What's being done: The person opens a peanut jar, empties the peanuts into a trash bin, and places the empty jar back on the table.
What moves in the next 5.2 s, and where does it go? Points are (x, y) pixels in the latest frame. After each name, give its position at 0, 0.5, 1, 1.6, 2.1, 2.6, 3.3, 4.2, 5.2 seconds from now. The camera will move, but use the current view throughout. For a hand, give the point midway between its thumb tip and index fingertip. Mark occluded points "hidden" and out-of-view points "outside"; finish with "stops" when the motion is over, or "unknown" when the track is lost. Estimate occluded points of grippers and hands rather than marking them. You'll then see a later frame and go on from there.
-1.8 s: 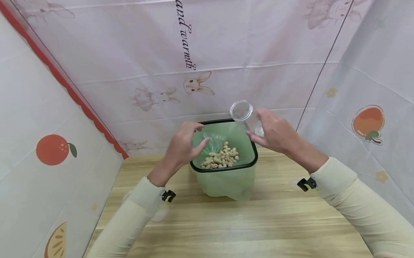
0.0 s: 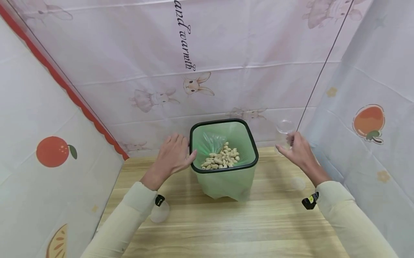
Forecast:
clear plastic jar: (283, 138) (285, 152) (283, 160) stops
right hand: (280, 142) (281, 155) (280, 163) (278, 165) (278, 165) (276, 167) (276, 165) (282, 165) (287, 148)

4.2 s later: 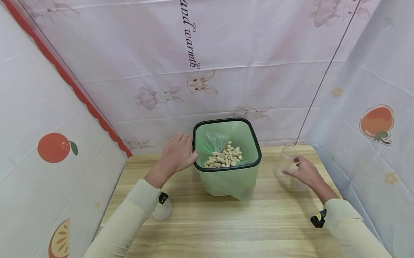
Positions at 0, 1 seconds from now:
right hand: (284, 165) (290, 148)

